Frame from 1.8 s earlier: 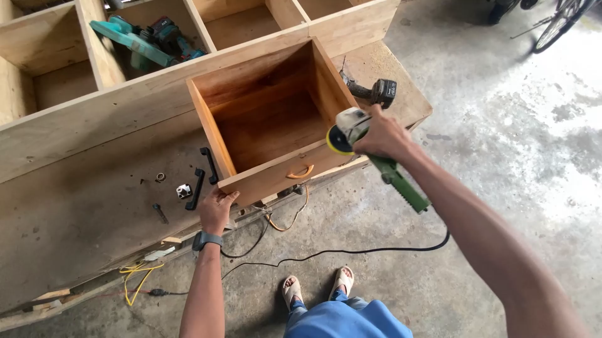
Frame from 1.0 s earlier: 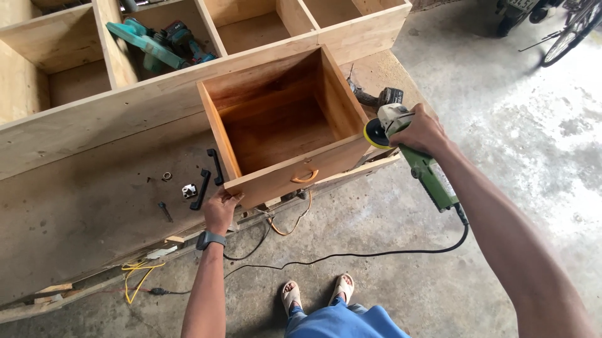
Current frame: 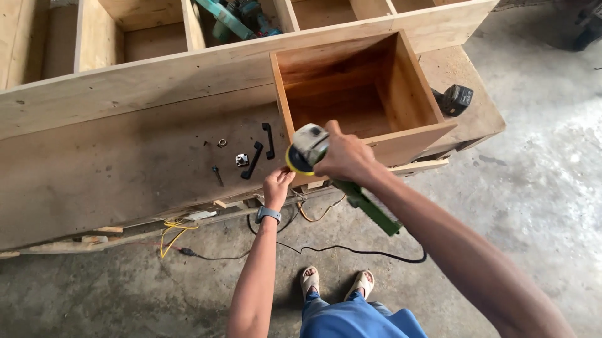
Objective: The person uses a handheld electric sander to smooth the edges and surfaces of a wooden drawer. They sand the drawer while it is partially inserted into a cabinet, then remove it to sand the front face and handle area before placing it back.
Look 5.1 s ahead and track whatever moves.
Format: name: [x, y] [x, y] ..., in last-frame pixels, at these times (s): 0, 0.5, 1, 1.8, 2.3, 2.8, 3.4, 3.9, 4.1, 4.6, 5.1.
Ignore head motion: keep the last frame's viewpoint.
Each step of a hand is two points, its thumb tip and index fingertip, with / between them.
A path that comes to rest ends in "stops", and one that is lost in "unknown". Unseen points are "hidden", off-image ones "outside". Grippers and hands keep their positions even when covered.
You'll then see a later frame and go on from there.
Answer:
green electric sander with yellow disc: [344, 180] [363, 177] [467, 166] [471, 166] [440, 169] [496, 161] [402, 178] [332, 186] [366, 179] [498, 161] [495, 158]
left hand: [297, 171]/[291, 165] [293, 172]/[289, 167] [290, 175]/[286, 170] [299, 163]/[289, 165] [297, 164]/[288, 166] [298, 163]/[289, 164] [292, 181]/[282, 170] [264, 291]/[263, 284] [262, 297]/[259, 294] [271, 242]/[261, 237] [297, 174]/[285, 171]
right hand: [314, 174]/[325, 138] [338, 170]/[348, 138] [441, 152]/[465, 122] [443, 151]/[474, 121] [415, 160]/[433, 129] [468, 144]/[500, 117] [370, 172]/[391, 136] [311, 180]/[317, 149] [340, 174]/[352, 141] [472, 142]/[497, 117] [461, 144]/[490, 113]

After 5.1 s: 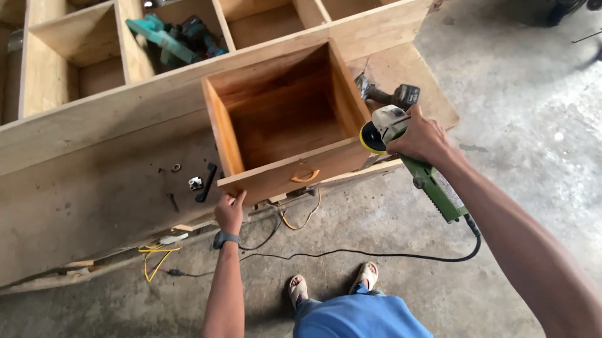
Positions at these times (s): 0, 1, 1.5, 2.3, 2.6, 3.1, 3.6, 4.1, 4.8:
green electric sander with yellow disc: [414, 161] [239, 212] [290, 197] [403, 167] [446, 151] [410, 166] [327, 189] [404, 163] [288, 201]
left hand: [243, 192]/[234, 189] [223, 275]/[226, 269] [232, 292]/[237, 286] [243, 273]/[247, 266] [241, 273]/[244, 264] [242, 278]/[245, 270] [246, 289]/[250, 285] [243, 301]/[248, 299] [239, 307]/[246, 302]
right hand: [379, 151]/[407, 116] [216, 210]/[220, 177] [270, 193]/[277, 156] [379, 156]/[398, 122] [420, 136]/[450, 103] [382, 155]/[404, 122] [303, 186]/[317, 146] [373, 150]/[399, 116] [261, 192]/[273, 161]

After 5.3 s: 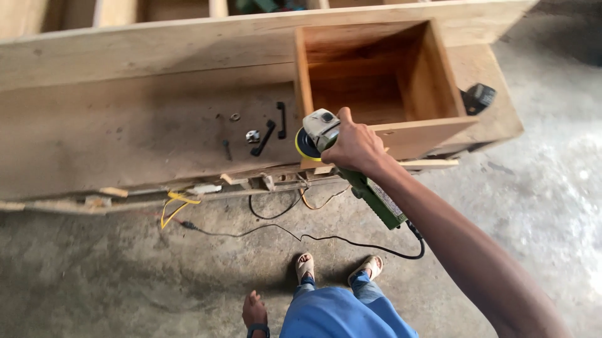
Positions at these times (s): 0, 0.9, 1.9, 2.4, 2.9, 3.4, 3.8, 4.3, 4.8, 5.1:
green electric sander with yellow disc: [352, 171] [512, 162] [542, 255] [495, 245] [476, 240] [483, 211] [487, 205] [477, 208] [458, 214] [482, 207]
wooden drawer with handle: [374, 88] [374, 88] [391, 94] [392, 98] [379, 101] [358, 105] [353, 108] [356, 106] [359, 102] [362, 102]
left hand: [252, 293]/[257, 292] [310, 207]/[309, 197] [433, 155]/[423, 147] [440, 157]/[424, 148] [420, 155]/[408, 134] [397, 158]/[390, 148] [393, 155]/[391, 146] [402, 157]/[396, 146] stops
right hand: [327, 158]/[341, 128] [492, 142]/[519, 121] [557, 237]/[544, 237] [504, 229]/[489, 227] [476, 226]/[468, 224] [479, 199]/[474, 186] [481, 195]/[478, 181] [469, 196]/[465, 186] [452, 201]/[452, 190] [475, 195]/[472, 177]

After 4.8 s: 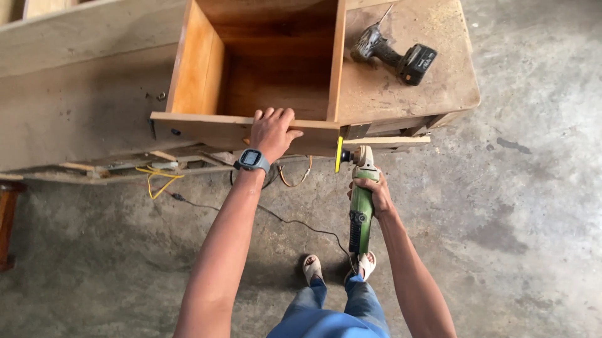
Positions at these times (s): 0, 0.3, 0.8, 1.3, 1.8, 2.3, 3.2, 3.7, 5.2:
green electric sander with yellow disc: [362, 195] [372, 189] [363, 192] [371, 185] stops
wooden drawer with handle: [258, 73] [261, 73] [266, 70] [271, 67] [275, 69] [277, 65] [278, 68] [276, 67] [272, 67]
right hand: [354, 181]/[362, 170] [361, 176]/[370, 155] [358, 179]/[364, 164] [364, 171]/[369, 151] [363, 175]/[369, 154] [364, 169]/[370, 147] [359, 175]/[365, 155] [366, 172]/[372, 152] [366, 173]/[371, 156]

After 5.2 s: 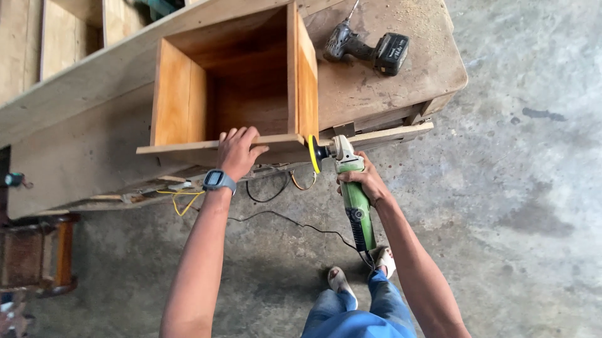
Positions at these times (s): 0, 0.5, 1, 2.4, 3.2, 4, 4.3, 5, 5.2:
right hand: [339, 178]/[346, 159] [340, 182]/[347, 167] [346, 181]/[351, 174] [336, 185]/[343, 163] [344, 184]/[350, 176] [338, 185]/[346, 169] [349, 182]/[356, 175] [337, 185]/[344, 175] [338, 184]/[346, 174]

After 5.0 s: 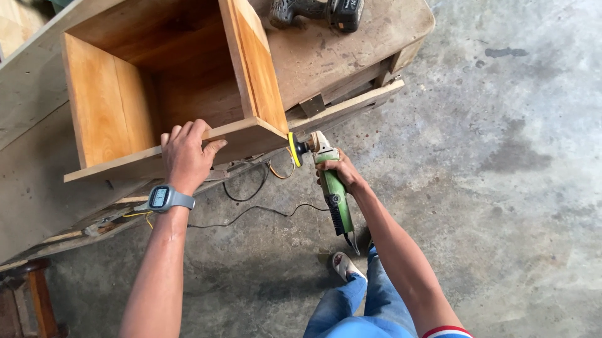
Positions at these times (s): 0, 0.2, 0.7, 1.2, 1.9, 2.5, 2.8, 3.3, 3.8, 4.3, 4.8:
wooden drawer with handle: [171, 86] [168, 87] [160, 92] [163, 90] [172, 88] [181, 88] [185, 85] [181, 83] [177, 83] [173, 79] [173, 78]
right hand: [317, 166]/[323, 154] [318, 165]/[324, 152] [323, 163]/[329, 150] [319, 162]/[325, 152] [319, 163]/[321, 148] [318, 163]/[322, 144] [320, 165]/[325, 148] [321, 162]/[327, 153] [316, 164]/[321, 147] [316, 158]/[320, 132] [309, 155]/[314, 129]

